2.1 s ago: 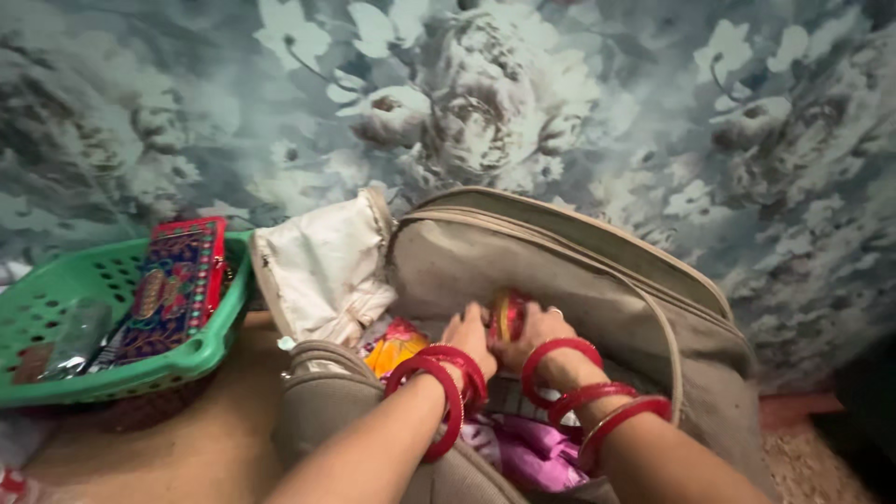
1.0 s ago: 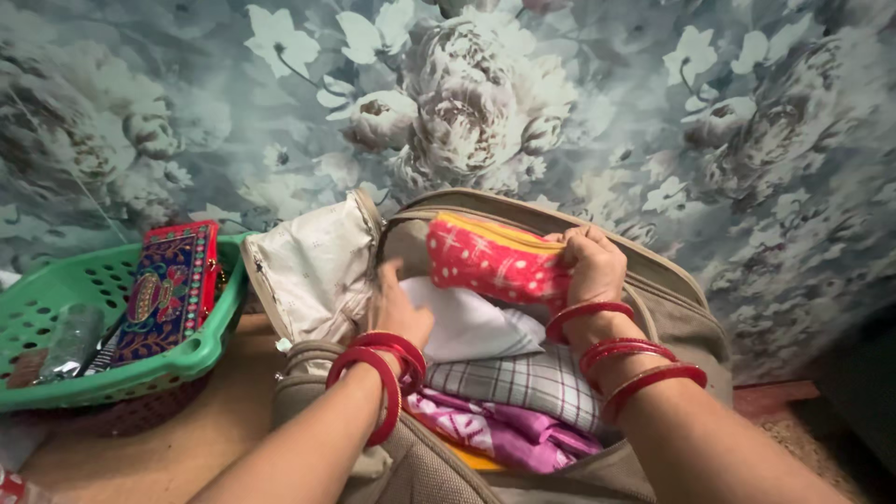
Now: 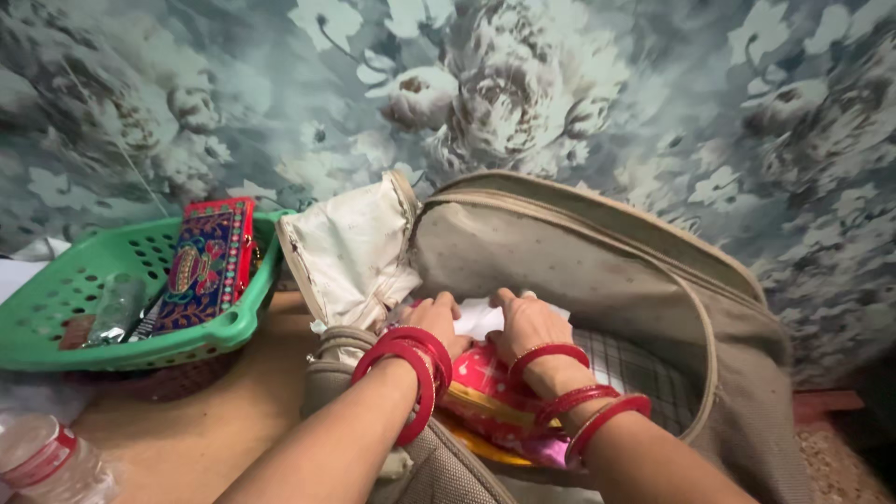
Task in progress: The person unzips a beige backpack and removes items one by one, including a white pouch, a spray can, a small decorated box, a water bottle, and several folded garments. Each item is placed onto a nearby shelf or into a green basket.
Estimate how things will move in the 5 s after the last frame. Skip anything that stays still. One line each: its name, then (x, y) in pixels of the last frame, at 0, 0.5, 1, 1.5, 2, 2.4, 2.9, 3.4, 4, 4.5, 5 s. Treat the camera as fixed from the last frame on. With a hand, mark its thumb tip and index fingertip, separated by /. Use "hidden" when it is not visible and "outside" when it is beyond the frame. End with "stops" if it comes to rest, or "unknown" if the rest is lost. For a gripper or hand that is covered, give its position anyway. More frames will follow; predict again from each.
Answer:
white handkerchief: (479, 316) (469, 318) (486, 295) (455, 257) (344, 229) (248, 172) outside hidden hidden hidden hidden
left hand: (466, 342)/(453, 316) (465, 343)/(448, 329) (474, 335)/(460, 282) (449, 227)/(439, 216) (362, 161)/(360, 147) (194, 127)/(250, 125) outside unknown
right hand: (495, 339)/(498, 303) (501, 357)/(474, 321) (491, 295)/(511, 291) (485, 234)/(483, 227) (396, 157)/(397, 143) (325, 113)/(347, 86) outside unknown

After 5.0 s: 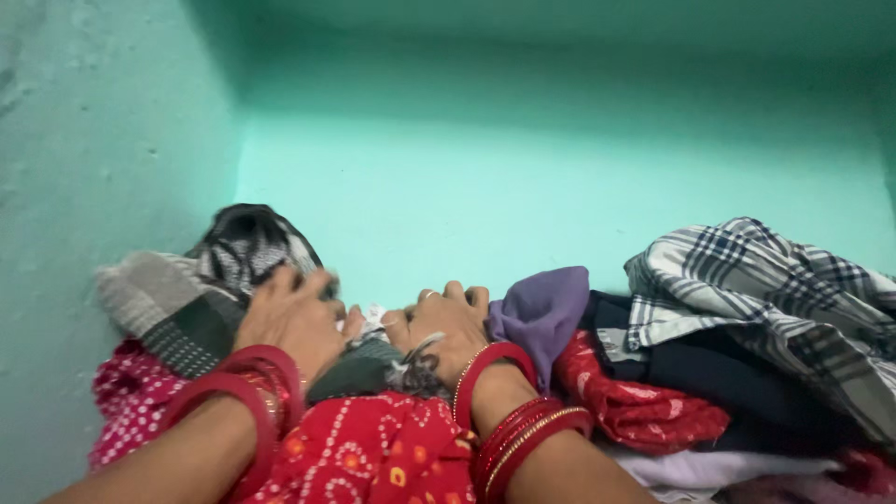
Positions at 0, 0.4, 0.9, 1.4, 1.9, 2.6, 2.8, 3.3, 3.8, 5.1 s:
white handkerchief: (371, 322) (373, 290) (292, 295) stops
left hand: (357, 309)/(337, 324) (346, 300)/(339, 276) outside/(888, 367) unknown
right hand: (395, 315)/(411, 336) (432, 290)/(449, 268) outside unknown

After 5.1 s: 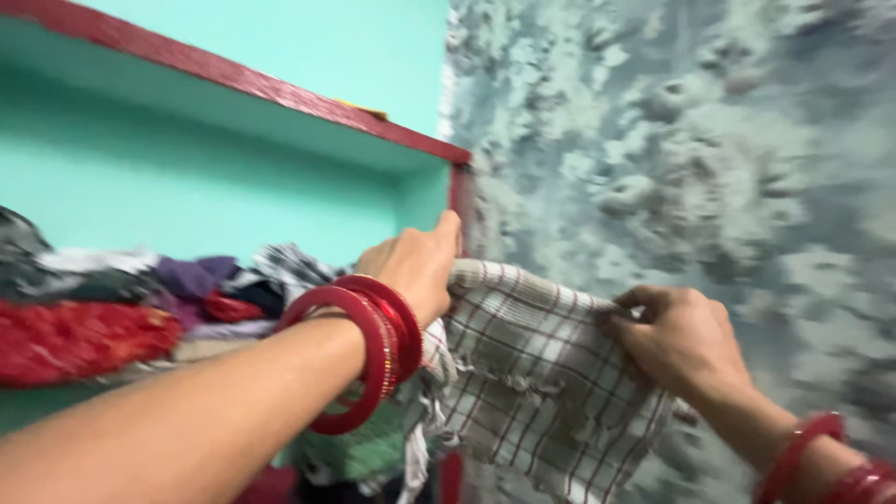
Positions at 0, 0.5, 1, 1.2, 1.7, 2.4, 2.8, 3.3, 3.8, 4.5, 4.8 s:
grey plaid fringed cloth: (539, 378) (205, 269) (156, 237) (146, 264) (129, 289) (117, 264) stops
left hand: (435, 290)/(444, 244) (121, 196)/(143, 161) (81, 181)/(98, 161) (86, 209)/(98, 193) (85, 266)/(72, 266) (163, 238)/(159, 209) (289, 265)/(280, 240) (712, 456)/(693, 411) outside outside outside
right hand: (604, 318)/(614, 308) (302, 226)/(316, 216) (225, 197)/(230, 189) (191, 220)/(192, 218) (151, 261)/(173, 277) (228, 251)/(240, 226) (341, 276)/(351, 245) (760, 423)/(767, 391) outside unknown

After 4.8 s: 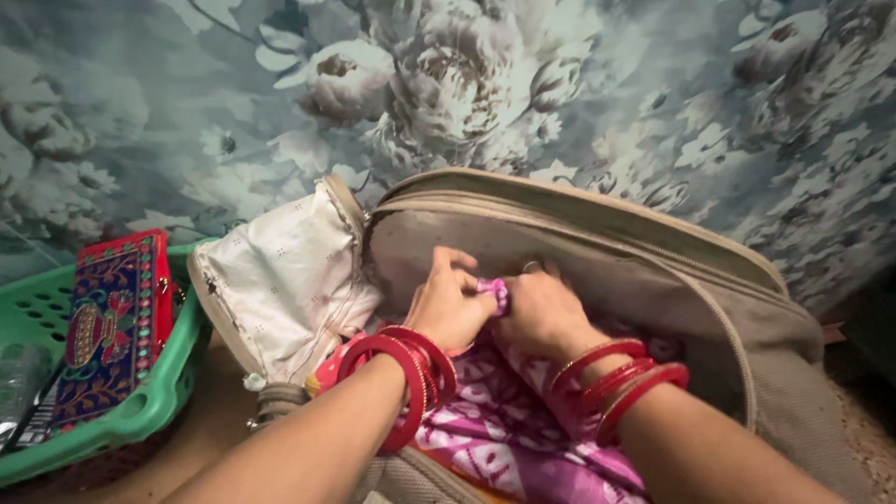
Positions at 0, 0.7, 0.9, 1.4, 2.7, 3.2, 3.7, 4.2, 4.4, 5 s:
pink and white patterned garment: (518, 413) (533, 187) (500, 47) hidden hidden hidden hidden hidden hidden hidden
left hand: (491, 307)/(464, 269) (441, 132)/(459, 61) outside unknown
right hand: (506, 324)/(503, 287) outside outside unknown

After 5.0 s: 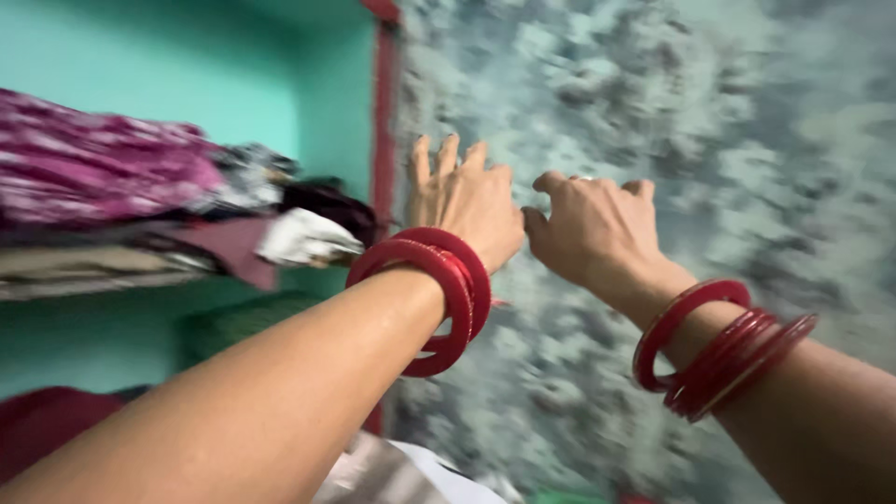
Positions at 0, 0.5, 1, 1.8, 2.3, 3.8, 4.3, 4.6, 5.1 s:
plain yellow folded garment: hidden hidden outside outside outside outside (772, 399) (446, 269) (11, 36)
left hand: (508, 205)/(498, 188) outside outside outside outside outside (616, 354)/(631, 295) (367, 218)/(371, 214) outside
right hand: (529, 217)/(543, 191) outside outside outside outside outside (700, 374)/(677, 315) (452, 258)/(450, 220) (112, 55)/(58, 5)

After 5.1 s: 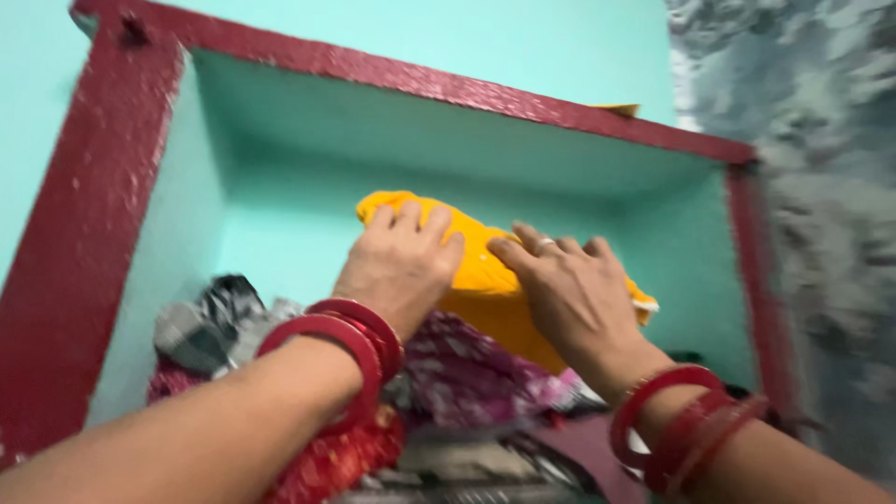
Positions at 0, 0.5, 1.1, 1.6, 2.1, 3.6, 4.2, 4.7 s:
plain yellow folded garment: (490, 280) (309, 308) (302, 317) (317, 308) (284, 325) hidden hidden hidden
left hand: (436, 255)/(436, 244) (262, 348)/(288, 315) (283, 313)/(292, 330) (285, 335)/(288, 281) (494, 373)/(484, 336) unknown
right hand: (533, 271)/(500, 241) (315, 355)/(308, 324) (306, 312)/(323, 306) (323, 320)/(348, 287) (562, 390)/(562, 337) unknown

